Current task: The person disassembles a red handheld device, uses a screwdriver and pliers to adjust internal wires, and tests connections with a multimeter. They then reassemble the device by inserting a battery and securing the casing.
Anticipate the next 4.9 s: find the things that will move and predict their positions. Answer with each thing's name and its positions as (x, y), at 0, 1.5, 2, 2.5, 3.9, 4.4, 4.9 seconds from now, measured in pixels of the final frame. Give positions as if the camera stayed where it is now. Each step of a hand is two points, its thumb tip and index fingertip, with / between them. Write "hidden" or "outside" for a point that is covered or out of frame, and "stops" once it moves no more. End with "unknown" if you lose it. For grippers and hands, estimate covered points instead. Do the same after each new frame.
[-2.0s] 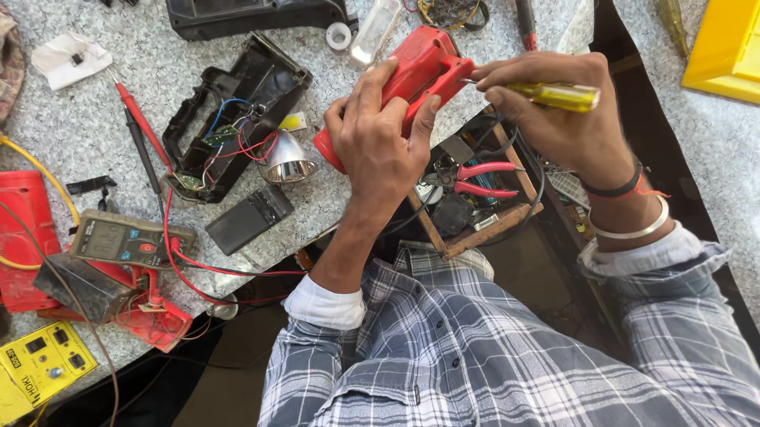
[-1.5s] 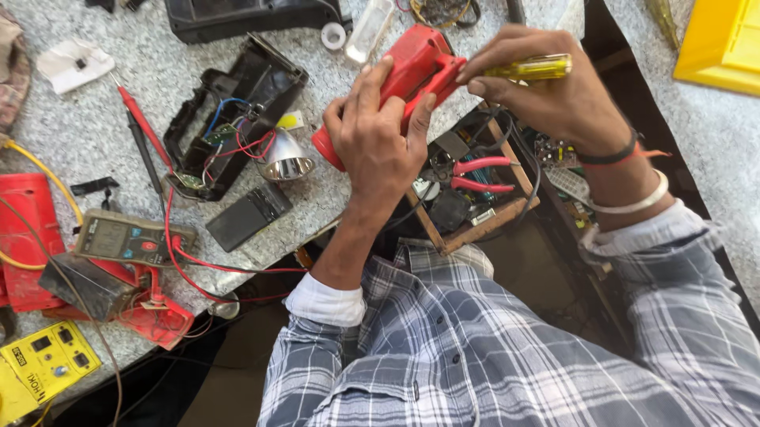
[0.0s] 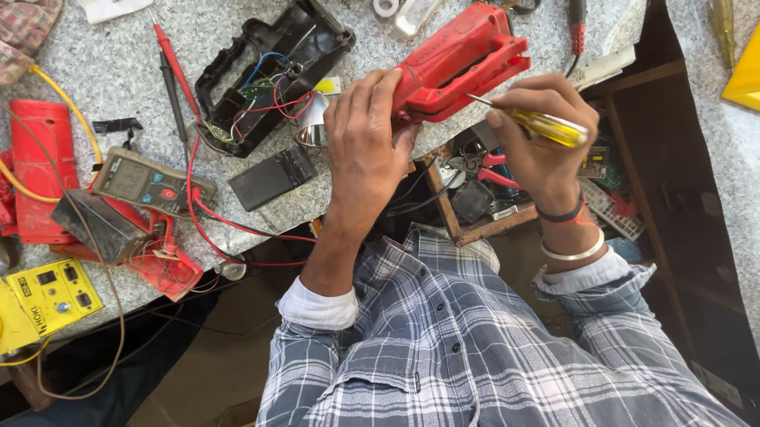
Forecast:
red torch body with battery: (465, 81) (473, 73) (471, 81) (463, 82) (444, 77) stops
red casing cover half: (439, 53) (446, 66) (442, 72) (441, 75) (369, 39) (381, 48) (377, 57)
yellow screwdriver: (540, 123) (496, 154) (503, 142) (521, 163) (459, 152) (533, 114) (539, 91)
small circuit board with red knob: hidden hidden hidden hidden (429, 124) (484, 99) (494, 77)
left hand: (415, 127)/(395, 70) (454, 131)/(405, 88) (442, 132)/(407, 102) (429, 148)/(397, 89) (389, 44)/(356, 21) (394, 52)/(365, 19) (387, 144)/(397, 118)
right hand: (489, 113)/(503, 101) (477, 130)/(481, 118) (477, 122)/(483, 114) (479, 136)/(483, 128) (435, 132)/(440, 122) (488, 105)/(494, 101) (501, 86)/(501, 83)

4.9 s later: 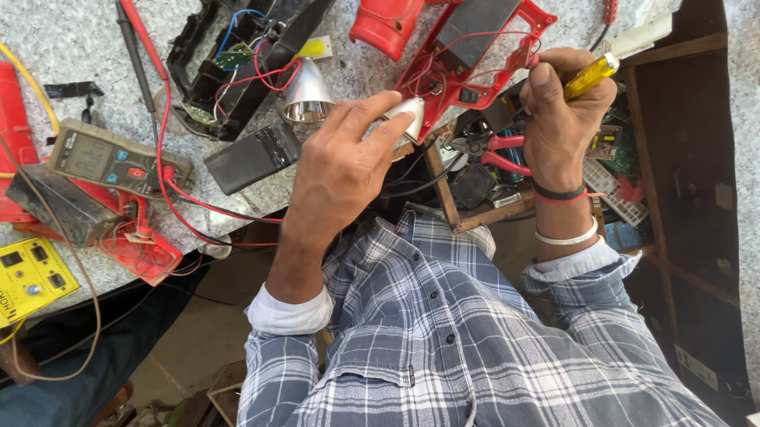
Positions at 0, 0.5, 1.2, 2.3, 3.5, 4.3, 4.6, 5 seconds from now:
yellow screwdriver: (588, 78) (558, 76) (578, 82) (592, 90) (556, 149) (507, 208) (500, 217) (499, 210)
clear round lens: (398, 123) (384, 82) (349, 82) (362, 98) stops
small silver reflector cone: (408, 116) (408, 116) (408, 116) (348, 129) (460, 195) (453, 199) (448, 201) (442, 197)
small circuit board with red knob: (531, 57) (501, 59) (521, 72) (524, 82) (479, 129) (455, 150) (454, 155) (451, 148)
left hand: (394, 141)/(409, 112) (369, 91)/(362, 79) (349, 109)/(350, 91) (338, 117)/(330, 112) (467, 188)/(462, 175) (454, 193)/(450, 177) (453, 194)/(449, 177) (442, 186)/(444, 168)
right hand: (540, 70)/(538, 64) (515, 69)/(510, 63) (535, 80)/(528, 74) (550, 85)/(544, 79) (492, 127)/(503, 121) (457, 166)/(471, 158) (456, 184)/(465, 169) (452, 176)/(471, 159)

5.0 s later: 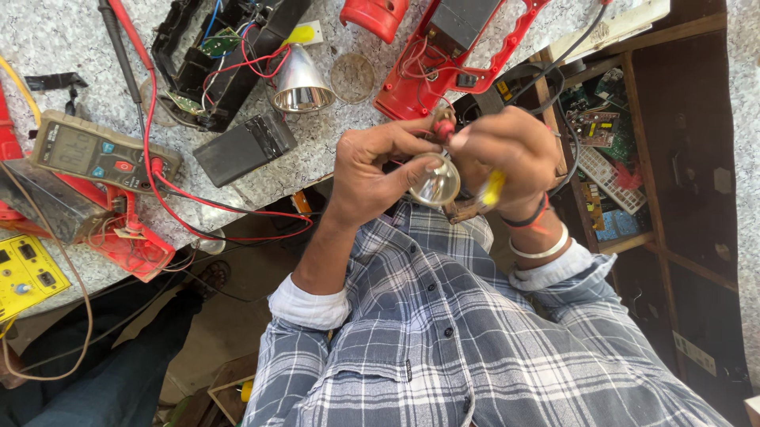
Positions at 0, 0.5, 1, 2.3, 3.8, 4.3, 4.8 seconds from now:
yellow screwdriver: (492, 187) (539, 140) (541, 136) (539, 151) (577, 126) (552, 70) hidden
small silver reflector cone: (435, 179) (433, 171) (439, 169) (441, 171) (401, 158) (347, 173) (341, 156)
small circuit board with red knob: (443, 126) (430, 123) (437, 129) (434, 130) (388, 117) (367, 142) (367, 142)
left hand: (434, 165)/(436, 147) (432, 159)/(429, 148) (441, 159)/(434, 146) (437, 161)/(423, 148) (392, 143)/(377, 134) (333, 165)/(319, 162) (328, 146)/(315, 154)
right hand: (444, 154)/(463, 135) (503, 134)/(499, 121) (492, 128)/(493, 119) (487, 141)/(481, 136) (563, 124)/(525, 119) (541, 94)/(565, 70) (536, 64)/(551, 55)

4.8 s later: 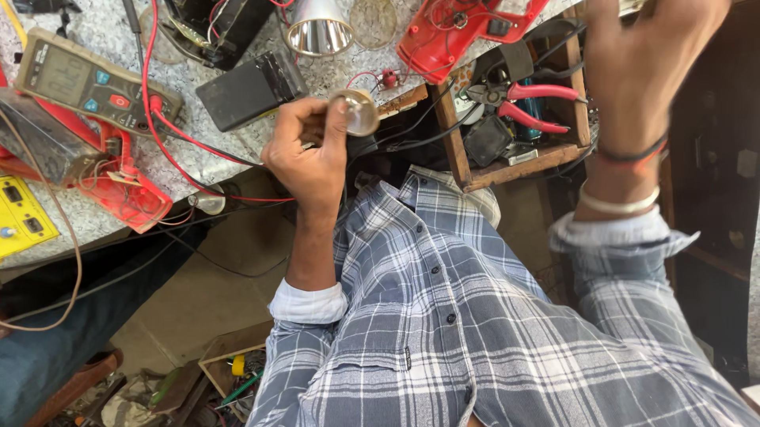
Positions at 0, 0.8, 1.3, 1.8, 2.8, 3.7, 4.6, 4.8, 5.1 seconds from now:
red torch body with battery: (457, 26) (457, 26) (457, 26) (457, 26) (457, 26) (480, 14) (484, 2) (491, 2) (490, 6)
small silver reflector cone: (354, 113) (357, 96) (403, 141) (403, 140) (404, 138) hidden (425, 140) hidden hidden
black charging cable: (437, 136) (402, 136) (453, 127) (451, 125) (466, 128) (473, 113) stops
left hand: (340, 101)/(326, 109) (348, 101)/(329, 80) (396, 158)/(383, 142) (444, 146)/(434, 124) (424, 99)/(409, 95) (473, 57)/outside (483, 42)/outside (487, 46)/outside (486, 57)/outside
right hand: (581, 17)/(600, 6) (407, 149)/(406, 135) (509, 122)/(516, 116) (465, 106)/(465, 91) (577, 102)/(562, 78) (487, 69)/(482, 49) (473, 49)/(469, 34) (473, 47)/(485, 14) (483, 58)/(483, 27)

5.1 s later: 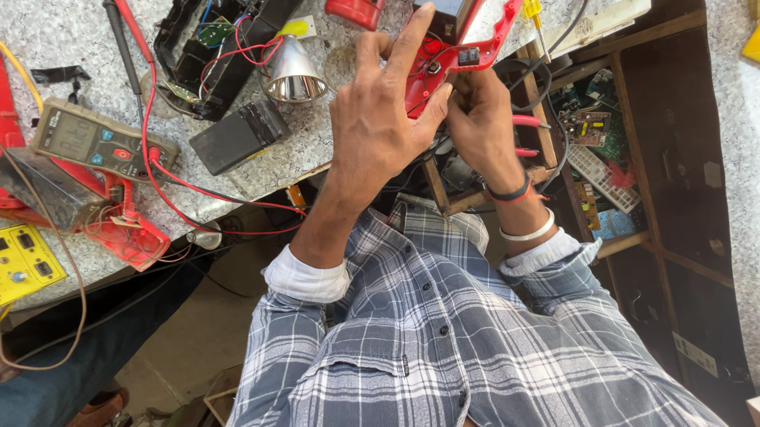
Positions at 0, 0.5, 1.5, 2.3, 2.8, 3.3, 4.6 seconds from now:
red torch body with battery: (445, 47) (442, 48) (433, 57) stops
yellow screwdriver: (533, 13) (533, 13) (533, 13) (546, 45) (460, 174) (436, 164) (488, 180)
small silver reflector cone: hidden hidden (357, 172) (328, 164) (344, 179) (345, 185) (396, 164)
small circuit board with red knob: (369, 132) (369, 132) (369, 132) (369, 132) (369, 132) (387, 132) (419, 135)
black charging cable: (437, 145) (443, 140) (407, 156) stops
left hand: (445, 93)/(420, 7) (440, 125)/(381, 44) (349, 167)/(333, 161) (322, 153)/(332, 127) (317, 154)/(347, 144) (317, 166)/(346, 150) (418, 149)/(413, 120)
right hand: (449, 91)/(445, 64) (490, 58)/(473, 85) (501, 71)/(489, 82) (542, 85)/(539, 94) (424, 152)/(429, 143) (393, 135)/(428, 132) (461, 166)/(468, 144)

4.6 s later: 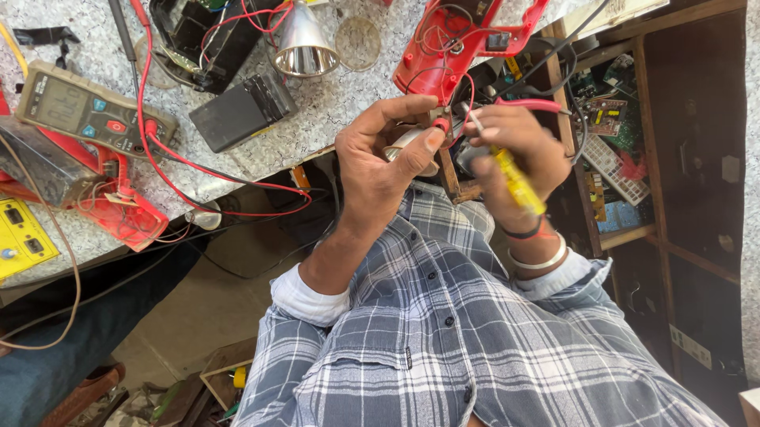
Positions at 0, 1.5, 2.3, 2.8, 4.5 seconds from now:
yellow screwdriver: (511, 172) (494, 174) (492, 175) (533, 103) (528, 90)
small silver reflector cone: (412, 151) (427, 140) (424, 140) (351, 111) (381, 142)
small circuit board with red knob: (441, 121) (455, 114) (453, 116) (384, 90) hidden
left hand: (435, 135)/(430, 104) (456, 131)/(445, 101) (453, 131)/(442, 101) (383, 106)/(366, 65) (407, 123)/(412, 102)
right hand: (479, 155)/(487, 132) (480, 173)/(485, 132) (476, 173)/(477, 134) (521, 118)/(541, 108) (563, 87)/(557, 79)

